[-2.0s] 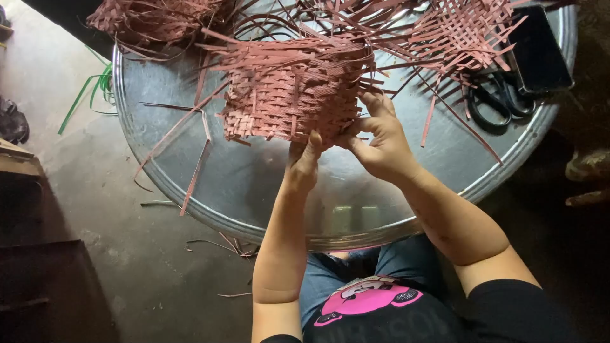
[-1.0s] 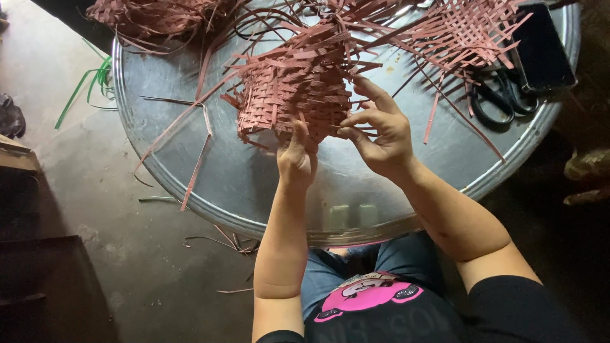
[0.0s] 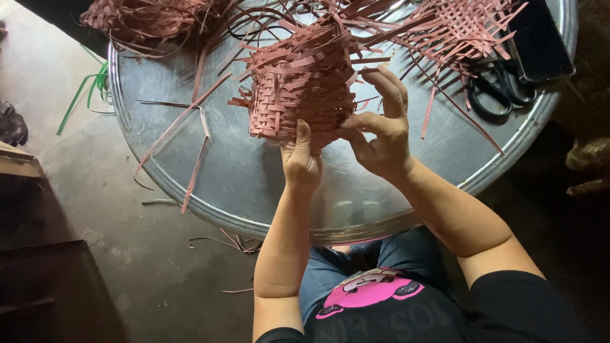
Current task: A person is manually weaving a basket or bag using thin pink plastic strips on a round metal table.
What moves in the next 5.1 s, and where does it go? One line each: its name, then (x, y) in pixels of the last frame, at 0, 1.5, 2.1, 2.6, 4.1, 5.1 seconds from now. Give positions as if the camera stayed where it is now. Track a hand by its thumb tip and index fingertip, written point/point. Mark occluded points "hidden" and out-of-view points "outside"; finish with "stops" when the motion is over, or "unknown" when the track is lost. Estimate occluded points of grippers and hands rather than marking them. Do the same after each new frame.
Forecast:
left hand: (299, 120)/(295, 94) (298, 123)/(304, 96) (282, 122)/(282, 99) (285, 120)/(298, 99) (324, 123)/(329, 107) (313, 125)/(311, 102)
right hand: (335, 126)/(344, 127) (339, 123)/(350, 132) (356, 129)/(361, 132) (346, 123)/(343, 112) (344, 127)/(349, 131) (343, 124)/(346, 120)

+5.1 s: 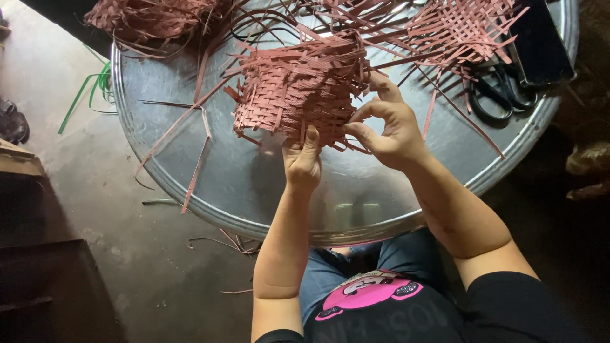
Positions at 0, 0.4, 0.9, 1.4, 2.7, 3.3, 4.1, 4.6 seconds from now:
partly woven pink basket: (301, 91) (301, 91) (302, 90) (298, 92) (289, 93) (296, 94) (291, 100) (294, 102)
left hand: (313, 126)/(312, 103) (317, 121)/(327, 111) (308, 130)/(304, 105) (315, 138)/(310, 113) (299, 126)/(295, 114) (306, 136)/(300, 126) (332, 139)/(332, 132) (335, 137)/(330, 117)
right hand: (343, 125)/(346, 121) (345, 121)/(354, 126) (342, 127)/(353, 130) (339, 125)/(350, 131) (353, 126)/(356, 117) (400, 126)/(403, 116) (356, 119)/(354, 109) (346, 129)/(344, 124)

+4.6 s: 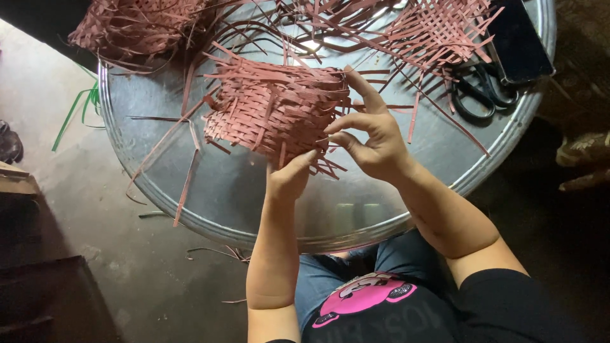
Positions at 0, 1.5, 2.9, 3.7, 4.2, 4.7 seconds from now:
partly woven pink basket: (276, 111) (273, 111) (283, 117) (282, 124) (281, 126) (275, 131)
left hand: (318, 144)/(313, 125) (323, 148)/(324, 145) (319, 152)/(316, 137) (329, 152)/(331, 131) (324, 152)/(327, 133) (333, 154)/(337, 137)
right hand: (329, 135)/(327, 131) (341, 135)/(343, 142) (334, 135)/(337, 142) (343, 141)/(344, 147) (337, 141)/(339, 146) (338, 142)/(340, 147)

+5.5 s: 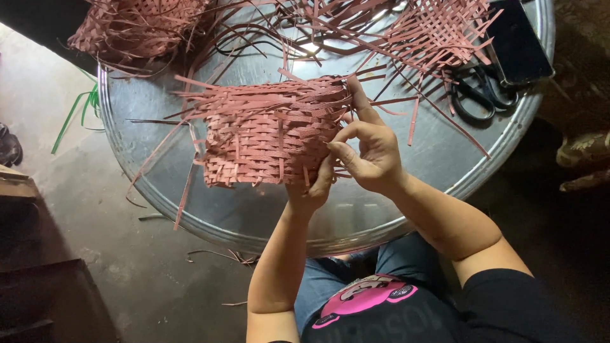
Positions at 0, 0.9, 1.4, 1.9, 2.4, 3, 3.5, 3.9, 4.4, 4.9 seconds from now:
partly woven pink basket: (272, 131) (275, 136) (268, 134) (270, 125) (265, 128) (264, 135) (263, 138) (262, 138) (260, 123) (261, 120)
left hand: (325, 154)/(331, 147) (337, 152)/(346, 144) (331, 151)/(339, 142) (316, 150)/(320, 144) (323, 154)/(328, 141) (333, 162)/(333, 151) (333, 162)/(335, 155) (331, 146)/(335, 140) (317, 153)/(315, 139) (319, 154)/(319, 140)
right hand: (332, 143)/(332, 145) (338, 144)/(339, 148) (328, 144)/(332, 147) (329, 146)/(332, 142) (333, 136)/(337, 138) (341, 136)/(343, 141) (342, 137)/(345, 141) (337, 135)/(339, 137) (333, 135)/(333, 128) (331, 133)/(330, 129)

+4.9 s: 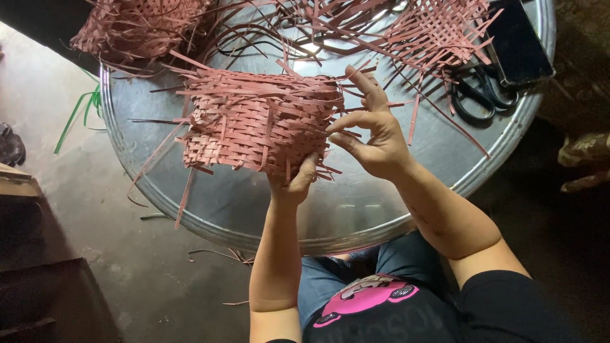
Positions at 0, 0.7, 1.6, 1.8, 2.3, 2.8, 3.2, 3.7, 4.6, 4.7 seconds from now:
partly woven pink basket: (260, 122) (259, 122) (268, 119) (271, 119) (247, 111) (253, 112) (258, 110) (277, 116) (257, 108) (257, 106)
left hand: (318, 155)/(317, 141) (323, 156)/(324, 145) (320, 149)/(321, 139) (306, 143)/(305, 134) (303, 144)/(286, 121) (313, 141)/(302, 124) (321, 137)/(315, 121) (323, 144)/(312, 128) (324, 140)/(325, 133) (324, 139)/(324, 134)
right hand: (329, 135)/(329, 130) (333, 131)/(339, 137) (356, 126)/(361, 119) (352, 133)/(361, 125) (317, 144)/(319, 121) (318, 128)/(320, 116) (324, 117)/(327, 117) (330, 124)/(333, 129) (319, 121)/(307, 121) (322, 118)/(309, 124)

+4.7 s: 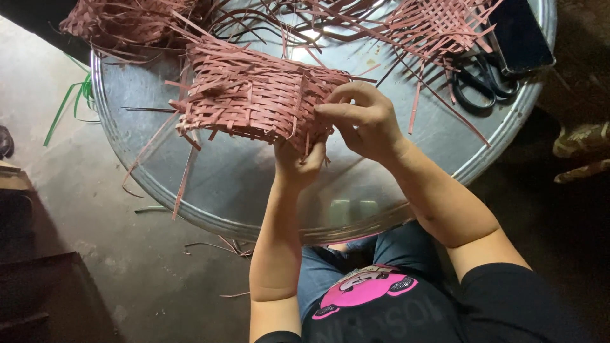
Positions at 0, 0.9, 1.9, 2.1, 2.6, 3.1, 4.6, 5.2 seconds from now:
partly woven pink basket: (259, 94) (266, 102) (278, 114) (279, 105) (302, 89) (340, 52) (275, 71) (274, 69)
left hand: (326, 130)/(327, 124) (283, 131)/(265, 109) (277, 145)/(270, 118) (270, 142)/(262, 105) (300, 155)/(304, 121) (315, 125)/(263, 94) (291, 130)/(285, 98) (292, 124)/(274, 102)
right hand: (326, 107)/(313, 113) (402, 96)/(399, 87) (352, 134)/(351, 132) (355, 163)/(342, 133) (344, 124)/(349, 64) (363, 101)/(374, 60) (316, 144)/(309, 140) (318, 139)/(320, 146)

